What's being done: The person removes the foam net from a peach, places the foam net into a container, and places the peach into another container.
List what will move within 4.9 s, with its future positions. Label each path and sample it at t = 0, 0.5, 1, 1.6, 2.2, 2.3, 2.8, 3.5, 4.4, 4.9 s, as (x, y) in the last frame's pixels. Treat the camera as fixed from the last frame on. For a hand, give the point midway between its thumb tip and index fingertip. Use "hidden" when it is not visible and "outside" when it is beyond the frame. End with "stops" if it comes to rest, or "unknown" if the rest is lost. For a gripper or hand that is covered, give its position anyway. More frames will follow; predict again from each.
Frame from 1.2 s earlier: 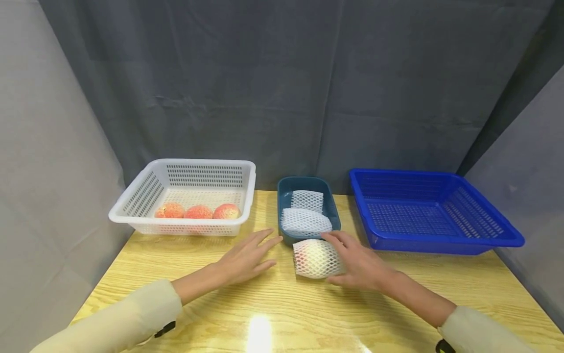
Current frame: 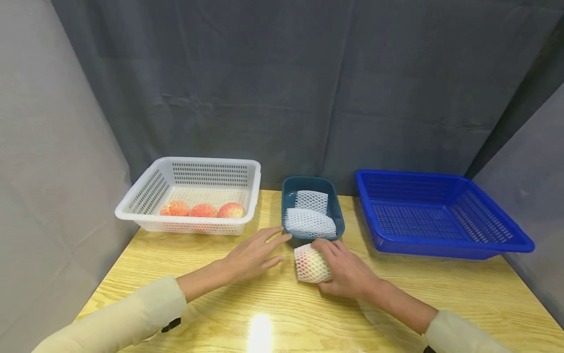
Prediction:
pale yellow and pink peach: (316, 264) (320, 259) (322, 246) (318, 242) (316, 245) (315, 245) (309, 250) (293, 236) (263, 216) (253, 210)
white foam net sleeve: (315, 264) (318, 258) (319, 246) (317, 241) (315, 245) (314, 245) (312, 249) (317, 234) (307, 202) (306, 201)
left hand: (295, 246) (297, 241) (298, 239) (305, 240) (312, 244) (314, 246) (311, 251) (299, 238) (272, 218) (262, 212)
right hand: (322, 262) (325, 257) (329, 246) (328, 241) (324, 241) (322, 242) (317, 244) (327, 231) (328, 206) (324, 204)

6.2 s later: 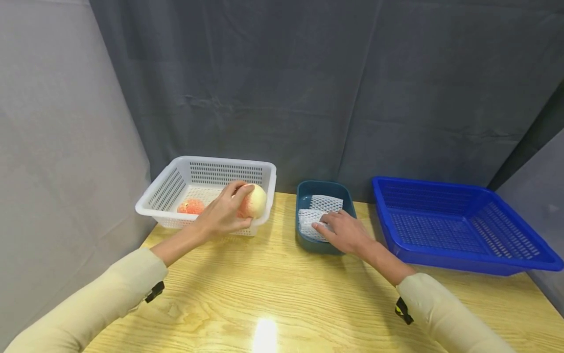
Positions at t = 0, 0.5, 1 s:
right hand: (325, 224) (324, 212) (315, 204)

